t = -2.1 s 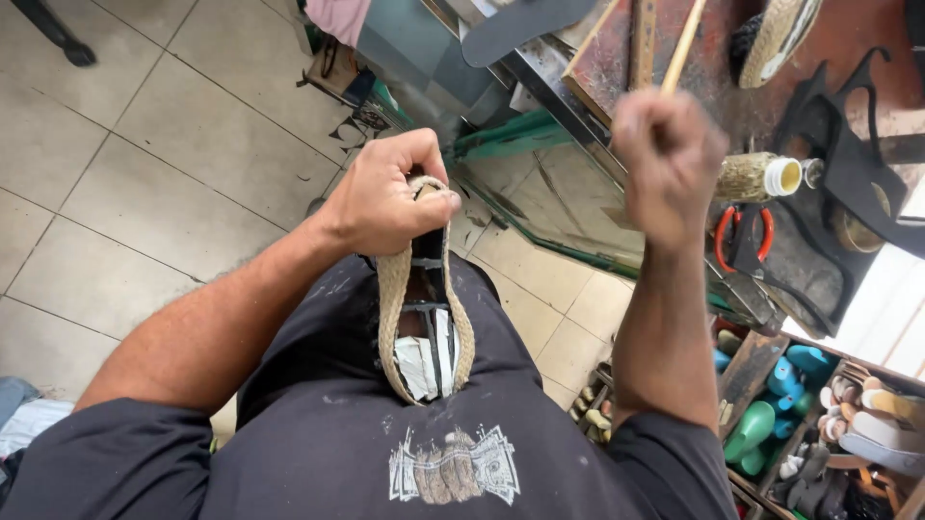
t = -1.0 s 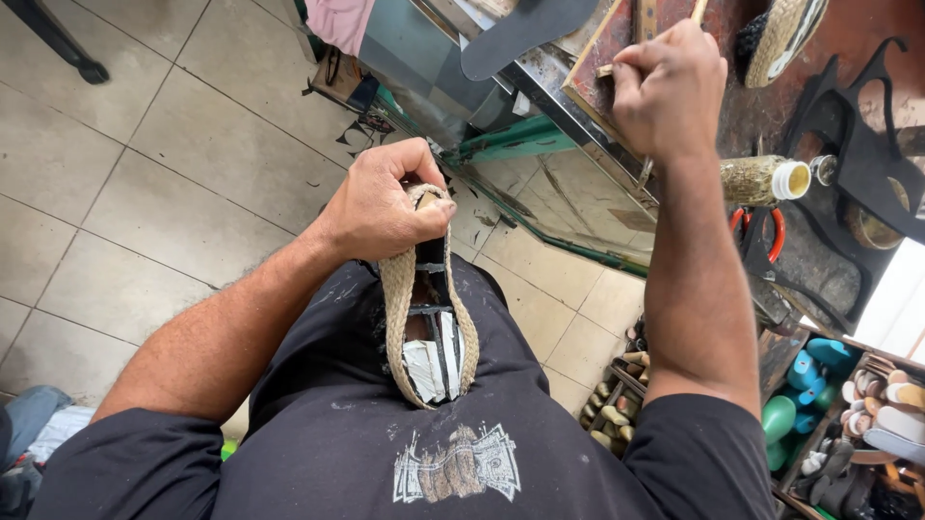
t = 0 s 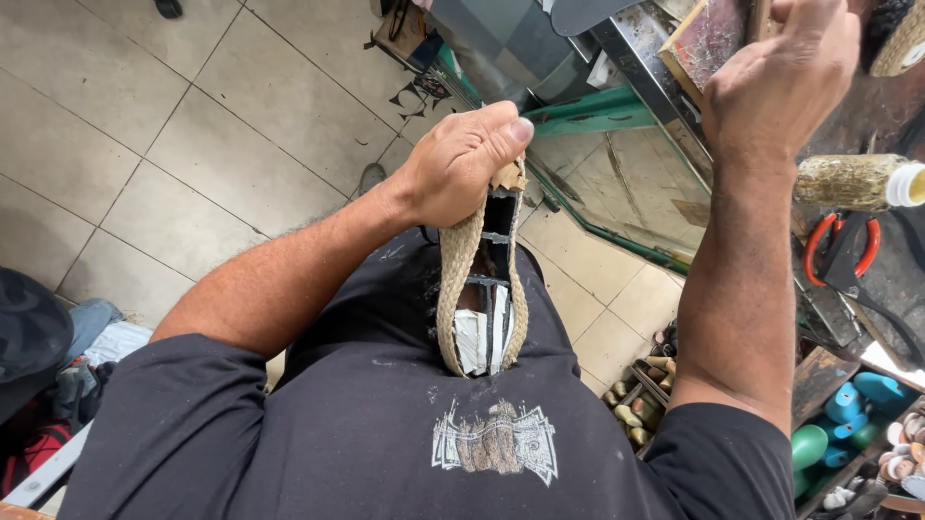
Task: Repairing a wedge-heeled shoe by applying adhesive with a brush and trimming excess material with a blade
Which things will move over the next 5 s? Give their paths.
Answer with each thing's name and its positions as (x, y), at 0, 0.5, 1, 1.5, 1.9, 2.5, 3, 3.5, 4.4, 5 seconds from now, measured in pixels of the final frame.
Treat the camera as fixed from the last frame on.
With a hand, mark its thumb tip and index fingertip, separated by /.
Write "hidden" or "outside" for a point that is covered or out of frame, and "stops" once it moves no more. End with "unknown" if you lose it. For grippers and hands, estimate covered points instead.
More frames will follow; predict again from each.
jute wedge shoe: (480, 274) (492, 279) (494, 280) (494, 285) (494, 290) (490, 285) (490, 284) (483, 265) (496, 269) (494, 265)
long wooden glue brush: (812, 32) (780, 82) stops
wooden-handled knife: (777, 7) (777, 7) (777, 7) (777, 7) (777, 7) (777, 7) (777, 7) (696, 88) (589, 195) (575, 214)
left hand: (523, 124)/(488, 157) (551, 117)/(526, 158) (554, 145)/(547, 104) (557, 138)/(550, 103) (559, 146)/(555, 101) (534, 139)/(547, 100) (529, 138)/(551, 99) (517, 170)/(528, 118) (536, 82)/(531, 76) (538, 86)/(535, 83)
right hand: (779, 49)/(781, 22) (570, 170)/(569, 158) (554, 176)/(558, 178) (543, 180)/(560, 191) (538, 179)/(556, 174) (540, 189)/(543, 172) (575, 183)/(560, 162) (745, 25)/(765, 33) (583, 187)/(584, 181) (574, 207)/(574, 207)

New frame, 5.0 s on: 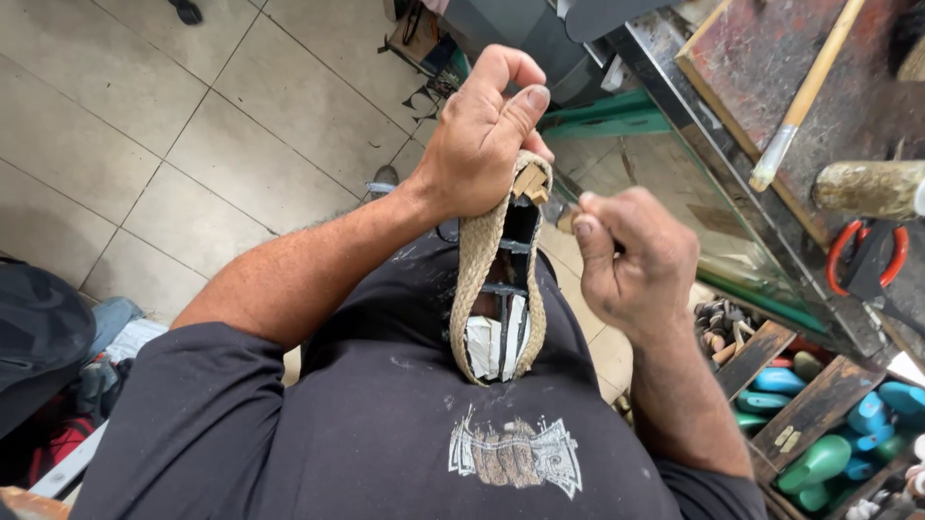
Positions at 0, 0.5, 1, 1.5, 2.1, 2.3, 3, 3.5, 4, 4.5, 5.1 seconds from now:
jute wedge shoe: (500, 272) (506, 277) (483, 265) (485, 209) (471, 133) (501, 141) (519, 156) (565, 195) (594, 237) (598, 273) (581, 292)
wooden-handled knife: (581, 222) (642, 208) (620, 214) (799, 42) (783, 95) stops
left hand: (546, 95)/(543, 91) (556, 113)/(556, 102) (509, 117)/(520, 141) (443, 100)/(449, 85) (399, 95)/(378, 36) (452, 173)/(410, 42) (467, 178)/(442, 66) (516, 221)/(515, 100) (552, 257)/(549, 161) (555, 295)/(551, 206) (522, 292)/(547, 241)
right hand: (581, 215)/(581, 215) (607, 221)/(609, 178) (583, 225)/(600, 197) (774, 86)/(829, 35) (515, 214)/(567, 113) (546, 214)/(600, 118) (556, 224)/(632, 140) (614, 260)/(653, 187) (648, 291)/(662, 237) (645, 321)/(663, 262) (603, 343)/(658, 270)

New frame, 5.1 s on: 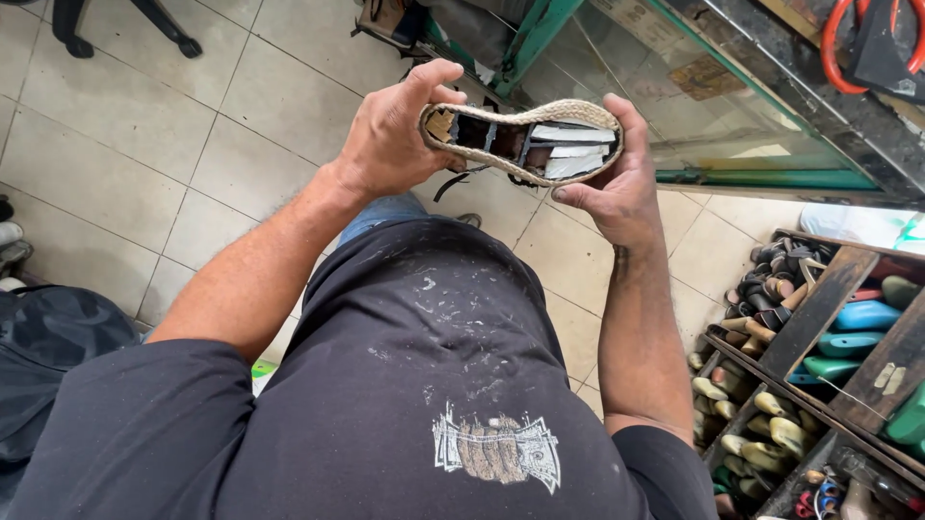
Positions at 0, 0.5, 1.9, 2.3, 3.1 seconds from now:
jute wedge shoe: (520, 142) (504, 147) outside outside outside
left hand: (464, 164)/(455, 73) (451, 166)/(445, 84) outside outside outside
right hand: (559, 197)/(608, 99) (540, 192)/(579, 108) (512, 172)/(521, 143) outside outside

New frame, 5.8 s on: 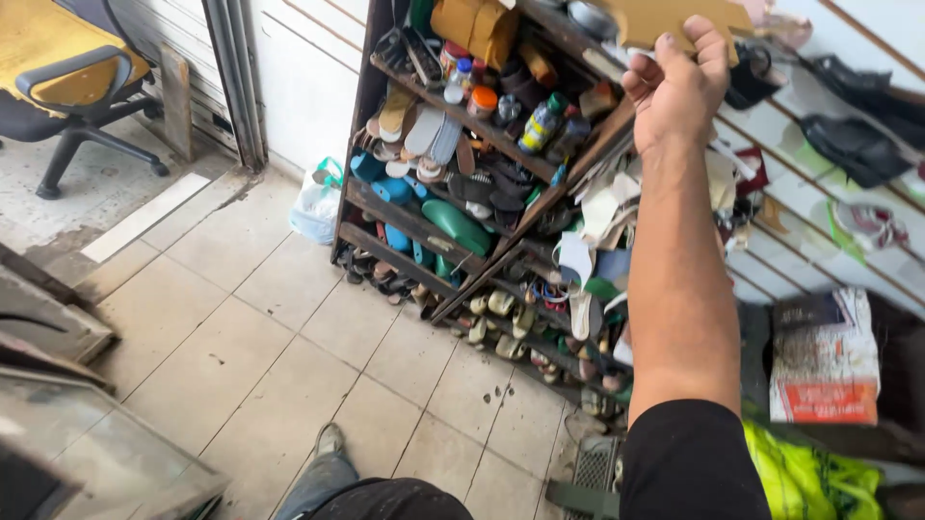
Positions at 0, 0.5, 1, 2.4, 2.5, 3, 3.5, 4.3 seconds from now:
right hand: (663, 44)/(681, 28) outside unknown

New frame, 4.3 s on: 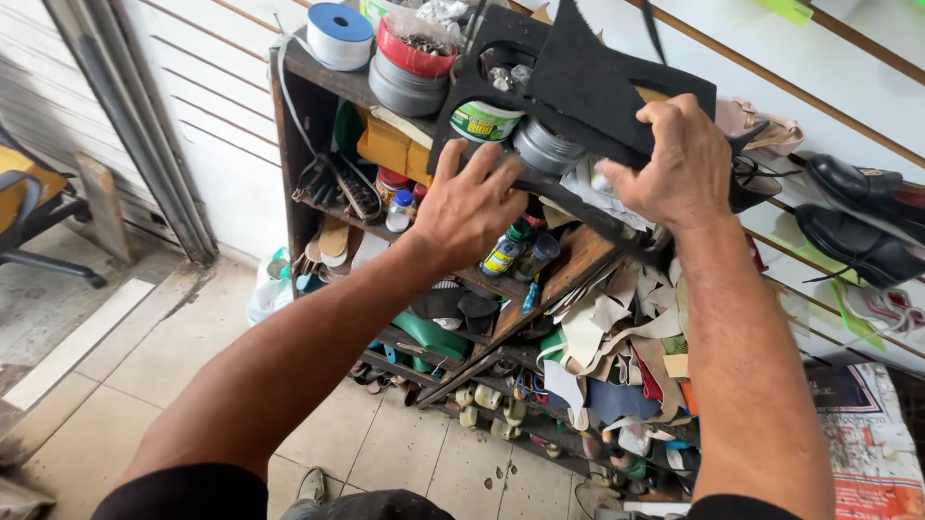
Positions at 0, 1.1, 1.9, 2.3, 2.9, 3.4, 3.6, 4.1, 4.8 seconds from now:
black rubber sheet offcuts: (578, 94) (595, 71) hidden hidden hidden hidden hidden hidden hidden
left hand: (510, 201)/(517, 197) (563, 116)/(562, 101) outside outside outside outside outside unknown
right hand: (607, 165)/(647, 117) (616, 195)/(646, 135) unknown

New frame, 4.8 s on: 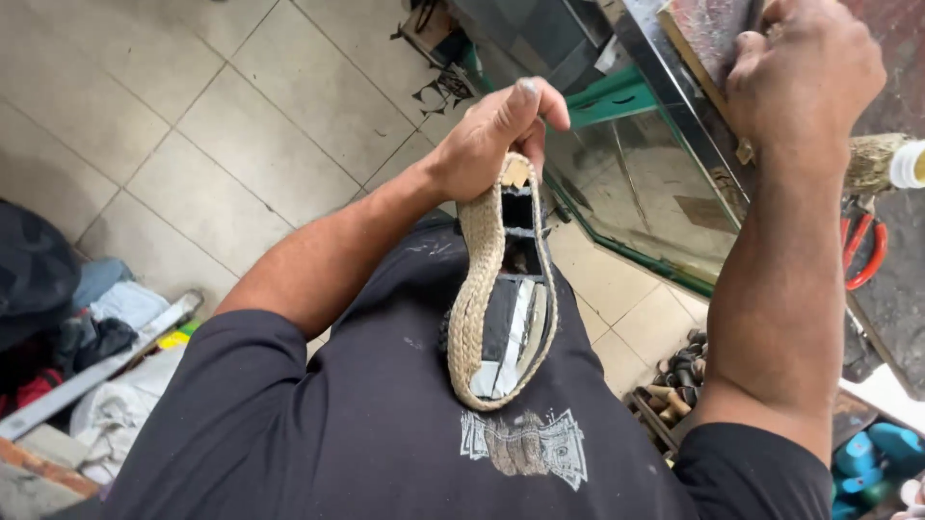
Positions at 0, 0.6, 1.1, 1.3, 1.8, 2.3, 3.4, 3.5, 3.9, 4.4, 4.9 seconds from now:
jute wedge shoe: (503, 282) (531, 281) (545, 286) (553, 287) (565, 292) (559, 293) (561, 288) (560, 291) (557, 290) (557, 289) (547, 286)
wooden-handled knife: (672, 146) (591, 257) (634, 227) (653, 223) (654, 231) (650, 234) (636, 216) (634, 210) (630, 225) (617, 220) (604, 223)
left hand: (526, 91)/(562, 133) (522, 133)/(550, 165) (566, 141)/(570, 201) (591, 139)/(586, 200) (620, 138)/(595, 200) (605, 131)/(582, 194) (608, 131)/(587, 188) (606, 130)/(587, 187) (600, 128)/(589, 183) (595, 130)/(588, 182) (590, 115)/(577, 168)
right hand: (746, 38)/(765, 35) (551, 289)/(562, 229) (642, 242)/(624, 210) (643, 228)/(646, 209) (663, 234)/(668, 227) (648, 235)/(652, 227) (647, 217)/(653, 213) (643, 213)/(649, 208) (638, 224)/(643, 216) (623, 221)/(633, 218) (613, 219)/(619, 220)

